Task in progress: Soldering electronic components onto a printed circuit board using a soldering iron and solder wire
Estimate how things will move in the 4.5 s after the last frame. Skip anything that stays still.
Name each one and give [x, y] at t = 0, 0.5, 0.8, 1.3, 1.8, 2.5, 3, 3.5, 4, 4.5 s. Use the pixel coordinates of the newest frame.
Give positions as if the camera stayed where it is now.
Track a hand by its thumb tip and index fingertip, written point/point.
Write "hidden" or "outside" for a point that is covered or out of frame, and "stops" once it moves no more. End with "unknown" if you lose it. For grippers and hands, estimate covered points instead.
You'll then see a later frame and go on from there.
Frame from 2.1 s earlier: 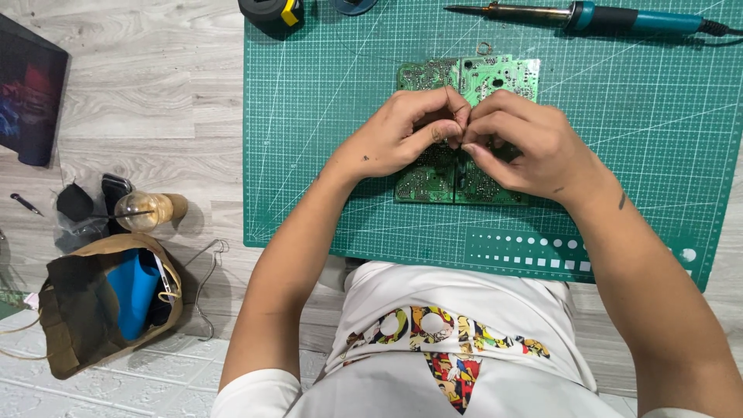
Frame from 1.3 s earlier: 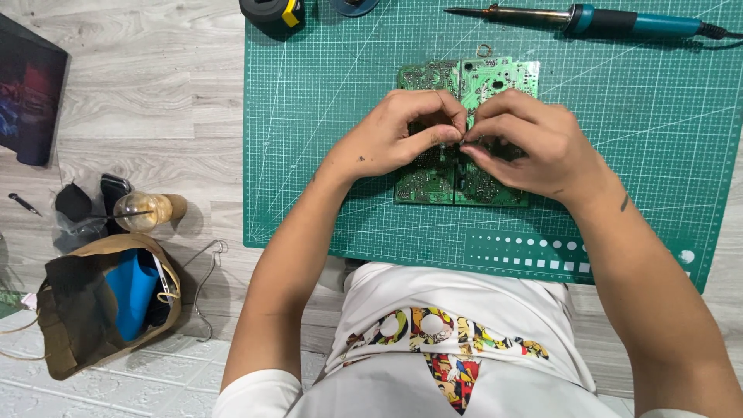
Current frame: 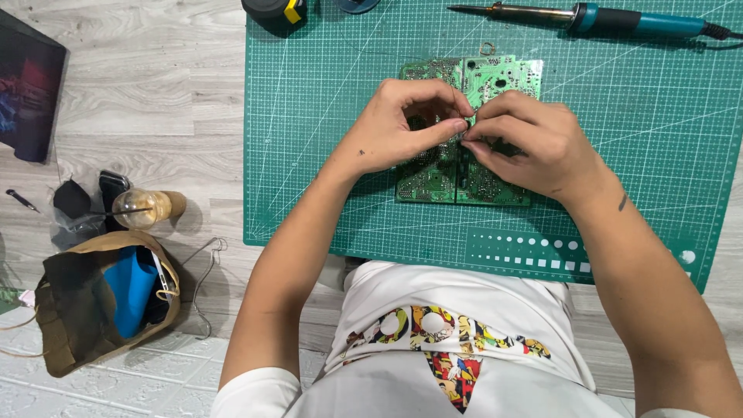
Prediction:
thin copper wire: [453, 107] [452, 106] [451, 106] [450, 102] [442, 95] [440, 95] [429, 97] stops
left hand: [463, 124]/[470, 114] [454, 102]/[470, 94] [455, 101]/[469, 95] [459, 107]/[472, 104] [465, 119]/[473, 124] [464, 123]/[476, 127] [461, 126]/[464, 136] [465, 130]/[469, 139] [470, 132]/[478, 141] [465, 129]/[471, 136]
right hand: [472, 133]/[474, 136] [466, 141]/[470, 136] [465, 144]/[469, 139] [476, 128]/[474, 131] [469, 141]/[465, 146] [468, 144]/[464, 149] [471, 149]/[467, 153] [467, 147]/[463, 148] [464, 154]/[464, 156] [473, 151]/[471, 150]

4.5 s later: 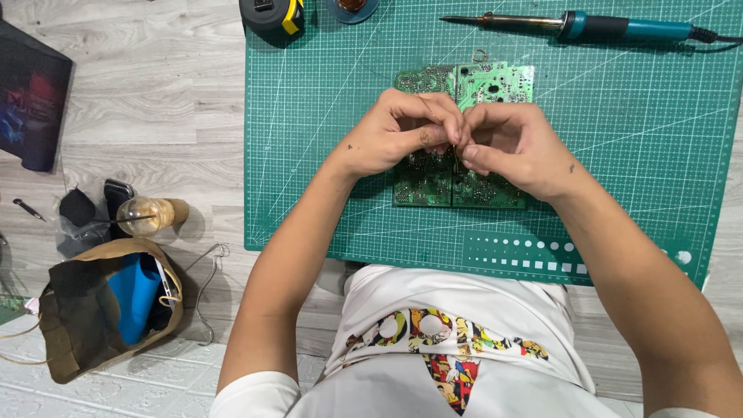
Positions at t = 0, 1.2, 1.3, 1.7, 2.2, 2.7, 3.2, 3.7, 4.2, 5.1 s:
thin copper wire: [425, 104] [427, 94] [426, 91] [423, 90] [427, 92] stops
left hand: [456, 134]/[461, 141] [462, 132]/[470, 121] [458, 123]/[463, 116] [459, 122]/[458, 119] [461, 124]/[465, 122] [462, 124]/[464, 121] [461, 121]/[462, 119] [460, 123]/[460, 123] stops
right hand: [466, 156]/[464, 154] [466, 143]/[474, 115] [469, 134]/[479, 111] [467, 130]/[479, 108] [462, 132]/[474, 107] stops

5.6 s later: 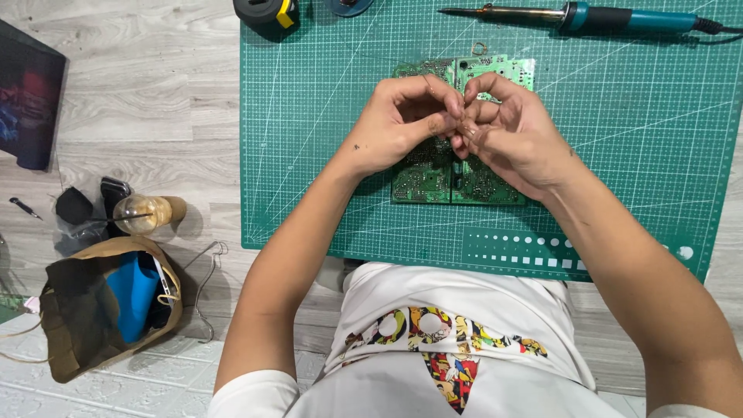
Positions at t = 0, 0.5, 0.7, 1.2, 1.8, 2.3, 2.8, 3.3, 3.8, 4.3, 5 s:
left hand: [455, 117]/[456, 116] [462, 117]/[472, 107] [459, 114]/[468, 100] [457, 106]/[462, 93] [453, 105]/[463, 85] [454, 104]/[462, 86] [455, 106]/[463, 82] [456, 108]/[463, 87] stops
right hand: [463, 129]/[468, 102] [472, 129]/[470, 97] [479, 121]/[488, 92] [463, 137]/[476, 114] [459, 135]/[468, 123] [459, 130]/[464, 124] [465, 133]/[463, 124] [465, 141]/[468, 138] [461, 140]/[468, 138] [459, 142]/[464, 140] [462, 136]/[470, 131]

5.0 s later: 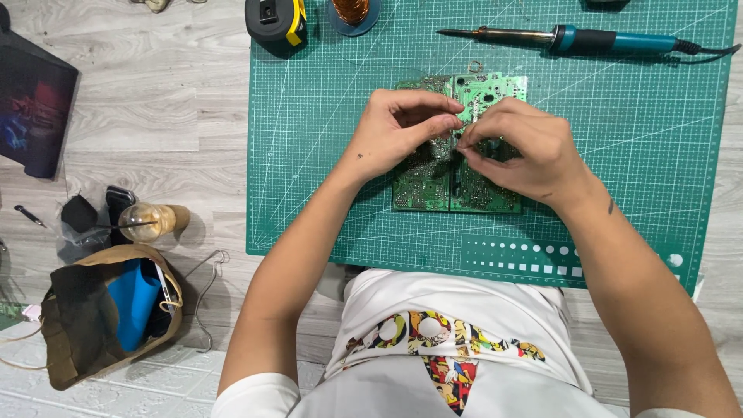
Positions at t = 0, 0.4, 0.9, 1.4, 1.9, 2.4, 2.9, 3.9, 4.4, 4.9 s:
thin copper wire: [423, 93] [422, 88] [430, 91] [427, 84] [428, 86] [428, 87] [428, 88] [452, 105] stops
right hand: [459, 148]/[466, 143] [494, 115]/[512, 100] [523, 82]/[535, 85] [572, 55]/[582, 33] [580, 64]/[607, 21] [579, 63]/[607, 21] [593, 56]/[601, 32] [471, 131]/[466, 119] [471, 127]/[466, 120] [468, 125]/[466, 121]

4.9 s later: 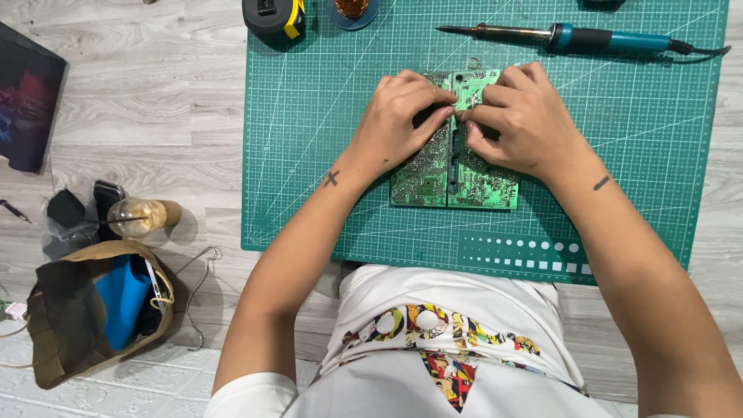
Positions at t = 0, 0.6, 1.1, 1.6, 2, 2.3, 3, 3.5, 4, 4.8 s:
left hand: [452, 112]/[453, 103] [457, 112]/[455, 104] [455, 110]/[457, 103] [458, 109]/[462, 100] [457, 108]/[462, 93] [460, 124]/[454, 115] [445, 92]/[449, 96] [456, 104]/[446, 102] [456, 104]/[449, 98] [437, 105]/[427, 106]
right hand: [467, 121]/[465, 116] [467, 122]/[480, 124] [469, 121]/[485, 126] [466, 120]/[486, 127] [467, 121]/[484, 128] [468, 122]/[485, 126] [466, 120]/[477, 125] [471, 121]/[470, 121] [466, 120]/[472, 122] [470, 123]/[460, 116]

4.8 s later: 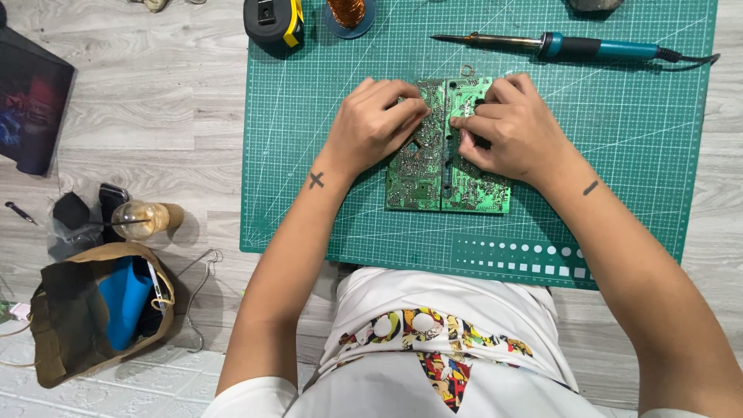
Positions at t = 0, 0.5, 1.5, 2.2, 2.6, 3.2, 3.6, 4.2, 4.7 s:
thin copper wire: [430, 109] [431, 110] [447, 108] [447, 111] [447, 110] [445, 111] [450, 114] [450, 112] [447, 118]
left hand: [428, 110]/[419, 111] [428, 112]/[427, 108] [443, 108]/[447, 106] [442, 109]/[450, 106] [444, 108]/[447, 106] [446, 109]/[438, 109] [455, 121]/[444, 119] [453, 116]/[443, 125] [450, 122]/[436, 128]
right hand: [463, 128]/[453, 121] [462, 129]/[453, 120] [464, 129]/[457, 122] [464, 128]/[458, 123] [465, 128]/[457, 123] [461, 128]/[456, 122] [459, 125]/[479, 134] [459, 126]/[479, 135] [460, 130]/[460, 123]

